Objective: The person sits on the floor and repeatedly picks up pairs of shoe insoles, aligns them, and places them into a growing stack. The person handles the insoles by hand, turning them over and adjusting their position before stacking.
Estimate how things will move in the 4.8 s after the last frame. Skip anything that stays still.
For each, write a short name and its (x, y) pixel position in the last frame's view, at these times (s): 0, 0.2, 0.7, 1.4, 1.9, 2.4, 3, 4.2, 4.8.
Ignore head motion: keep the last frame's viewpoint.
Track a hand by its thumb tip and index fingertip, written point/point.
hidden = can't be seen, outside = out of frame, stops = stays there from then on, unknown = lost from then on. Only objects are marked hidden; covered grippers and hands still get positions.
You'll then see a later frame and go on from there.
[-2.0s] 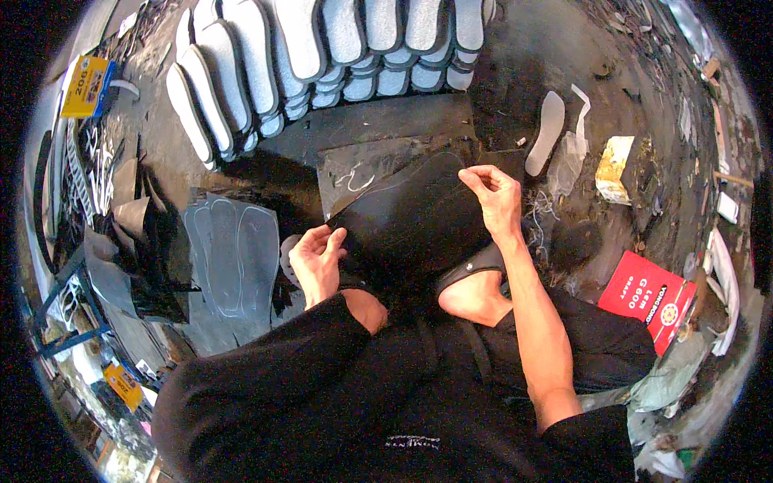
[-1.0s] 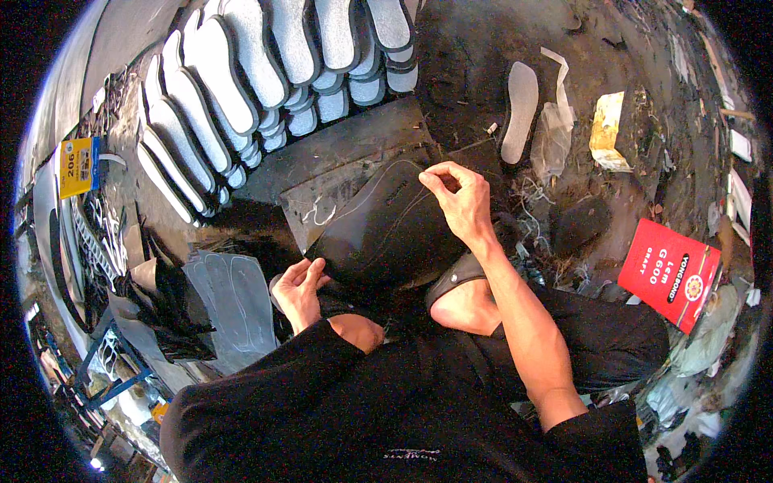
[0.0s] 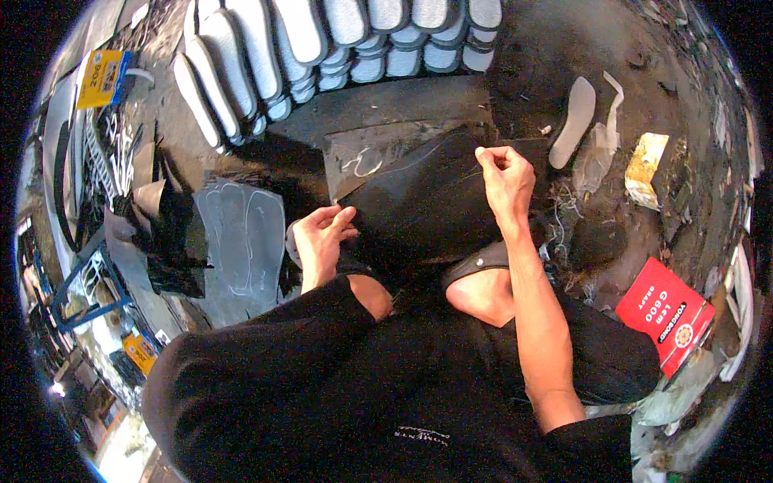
black rubber sheet with traced outlines: (420, 200) (421, 201) (432, 197) (441, 199) (417, 188) (446, 193) (449, 175) (440, 175) (436, 181)
black and white insole: (574, 122) (574, 122) (574, 122) (574, 122) (574, 122) (574, 122) (574, 122) (617, 116) (582, 54)
left hand: (351, 209)/(345, 209) (352, 207)/(346, 207) (355, 207)/(338, 197) (386, 184)/(381, 174) (403, 199)/(386, 158) (414, 210)/(393, 158) (359, 163)/(392, 153) (427, 202)/(433, 189) (421, 203)/(425, 187)
right hand: (479, 150)/(485, 156) (478, 148)/(491, 154) (483, 148)/(493, 152) (493, 148)/(508, 145) (429, 165)/(426, 130) (473, 157)/(490, 127) (368, 254)/(380, 219) (615, 124)/(621, 126) (641, 128)/(643, 100)

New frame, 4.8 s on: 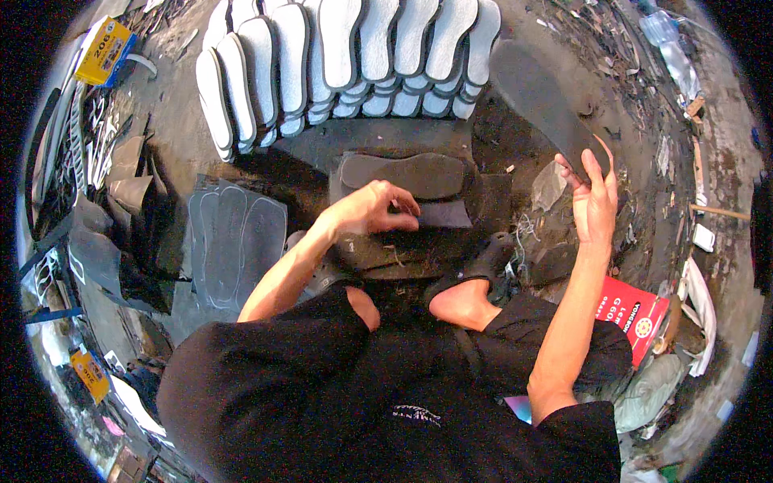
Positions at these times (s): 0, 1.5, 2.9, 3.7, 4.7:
black rubber sheet with traced outlines: (423, 205) (401, 195) (396, 162) (400, 236) (380, 231)
black and white insole: (403, 174) (403, 174) (391, 141) hidden hidden
black and white insole: (546, 106) (402, 216) (412, 185) hidden hidden
left hand: (414, 220)/(414, 209) (343, 215)/(335, 207) (402, 232)/(398, 163) (399, 177)/(403, 164) (388, 161)/(392, 170)
right hand: (588, 155)/(589, 136) (460, 220)/(464, 210) (431, 202)/(446, 178) (410, 178)/(423, 172) (398, 180)/(415, 171)

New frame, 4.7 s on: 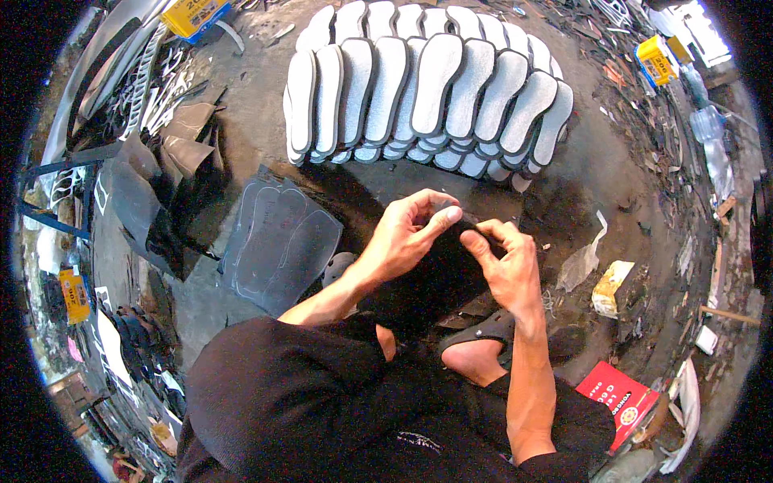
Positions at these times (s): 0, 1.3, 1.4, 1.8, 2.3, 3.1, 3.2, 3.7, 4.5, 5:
black rubber sheet with traced outlines: (432, 275) (445, 256) (438, 257) (423, 257) (169, 169) (135, 201) stops
black rubber sheet with traced outlines: (279, 242) (279, 242) (279, 242) (279, 242) (279, 242) (260, 224) (254, 228) (447, 216) (443, 239) (443, 239)
black and white insole: (435, 82) (435, 82) (435, 82) (435, 82) (435, 82) (435, 82) (435, 82) (435, 82) (436, 74) (499, 69)
left hand: (456, 216)/(455, 224) (439, 217)/(448, 236) (434, 215)/(445, 233) (427, 219)/(431, 237) (119, 184)/(138, 193) (278, 257)/(255, 247) (282, 261)/(264, 254) (420, 266)/(457, 241) (414, 241)/(418, 221) (407, 277)/(416, 238)
right hand: (462, 236)/(475, 231) (486, 229)/(492, 215) (479, 231)/(485, 219) (461, 228)/(461, 219) (523, 207)/(517, 201) (477, 220)/(472, 215) (457, 227)/(450, 223) (539, 225)/(520, 212) (407, 119)/(451, 100) (474, 87)/(516, 49)

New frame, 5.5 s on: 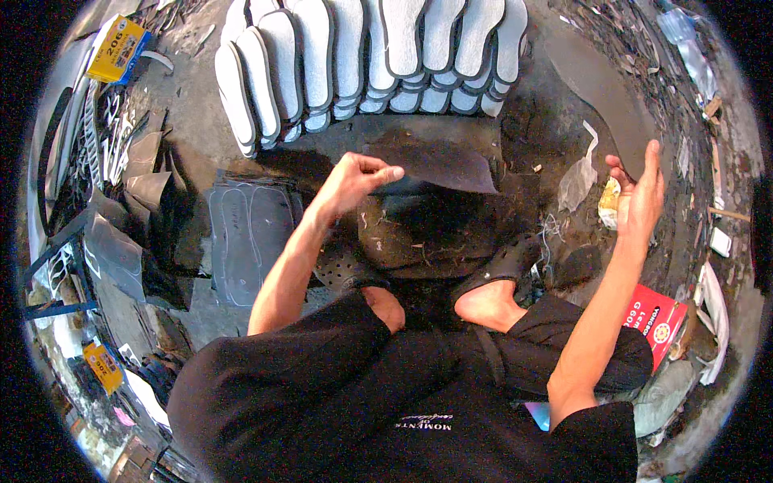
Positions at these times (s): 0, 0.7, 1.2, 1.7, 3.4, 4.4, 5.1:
black rubber sheet with traced outlines: (432, 171) (428, 137) (442, 176) (422, 181) stops
black and white insole: (606, 103) (563, 90) (530, 99) (429, 203) (426, 213) (423, 206) (423, 206)
left hand: (403, 174)/(394, 183) (388, 111)/(388, 127) (398, 174)/(390, 176) (370, 203)/(360, 195) (364, 212)/(351, 209) (377, 223)/(365, 221) (386, 218)/(372, 217)
right hand: (647, 144)/(636, 136) (633, 158)/(627, 138) (607, 159)/(600, 136) (488, 204)/(492, 194) (476, 206)/(494, 187) outside outside

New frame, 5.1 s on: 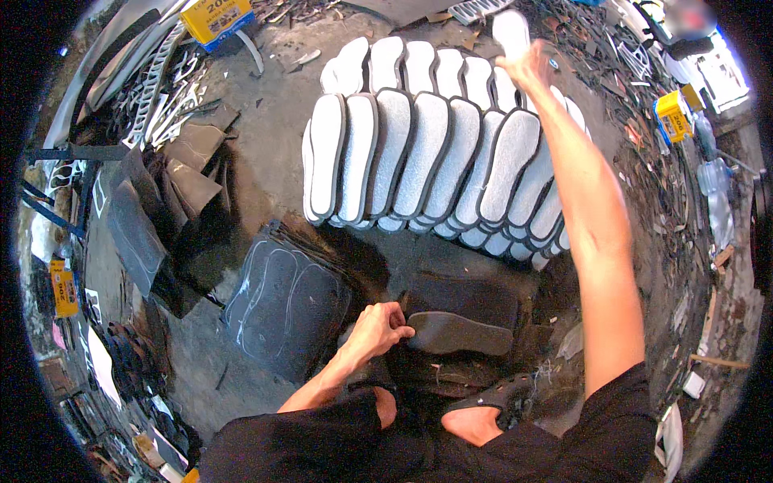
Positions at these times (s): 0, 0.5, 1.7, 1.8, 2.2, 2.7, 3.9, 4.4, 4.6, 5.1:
black rubber sheet with traced outlines: (461, 308) (461, 308) (461, 308) (461, 308) (461, 308) (461, 308) (473, 322) (464, 325) (455, 324) (96, 225)
black and white insole: (459, 334) (459, 334) (459, 334) (459, 334) (459, 334) (459, 334) (472, 326) hidden hidden hidden
black and white insole: (512, 39) (645, 203) (545, 359) (509, 356) (466, 312) (464, 305) (478, 318) hidden hidden hidden
left hand: (413, 331)/(399, 324) (425, 352)/(439, 306) (430, 308)/(427, 279) (443, 331)/(439, 305) (410, 303)/(406, 292) (410, 296)/(403, 287) (404, 341)/(405, 333) (391, 386)/(411, 380) (389, 368)/(403, 357) (117, 274)/(109, 267)
right hand: (499, 60)/(522, 52) (618, 215)/(622, 186) (515, 360)/(543, 324) (481, 359)/(507, 322) (516, 328)/(527, 312) (508, 322)/(517, 310) (543, 315)/(536, 306) (539, 316)/(523, 309) (529, 312)/(509, 307) (526, 313)/(508, 308)

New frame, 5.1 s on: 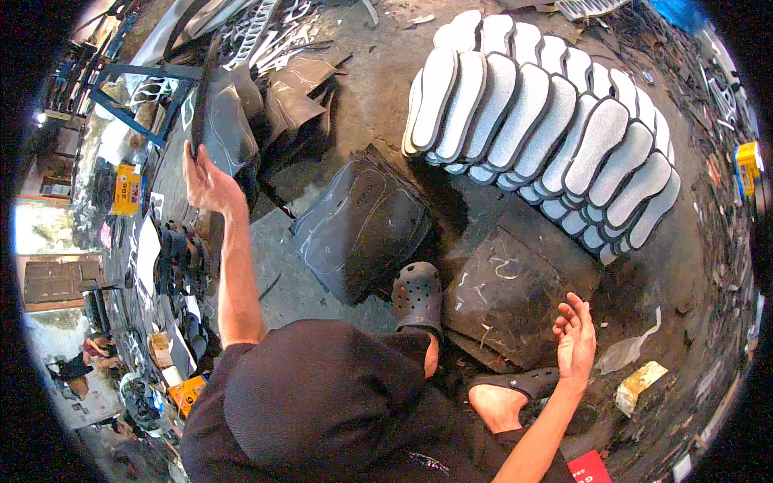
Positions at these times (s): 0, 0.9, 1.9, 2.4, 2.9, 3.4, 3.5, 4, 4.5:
black rubber sheet with traced outlines: (203, 103) (221, 135) stops
black rubber sheet with traced outlines: (360, 227) (376, 221) (375, 225) (378, 216) (379, 215) (440, 283) (455, 273) (616, 316) (531, 300)
left hand: (210, 147)/(204, 140) (361, 225)/(336, 208) (362, 220)/(338, 187) (364, 219)/(342, 197) (361, 216)/(351, 209) (400, 306)/(423, 287) (428, 284)/(460, 250) (524, 273)/(540, 251) (485, 273)/(485, 248)
right hand: (588, 306)/(572, 296) (522, 292)/(510, 287) (509, 292)/(499, 288) (500, 287)/(491, 282) (471, 285)/(463, 281) (466, 286)/(481, 252) (509, 286)/(512, 260) (648, 333)/(655, 316) (498, 290)/(517, 271)

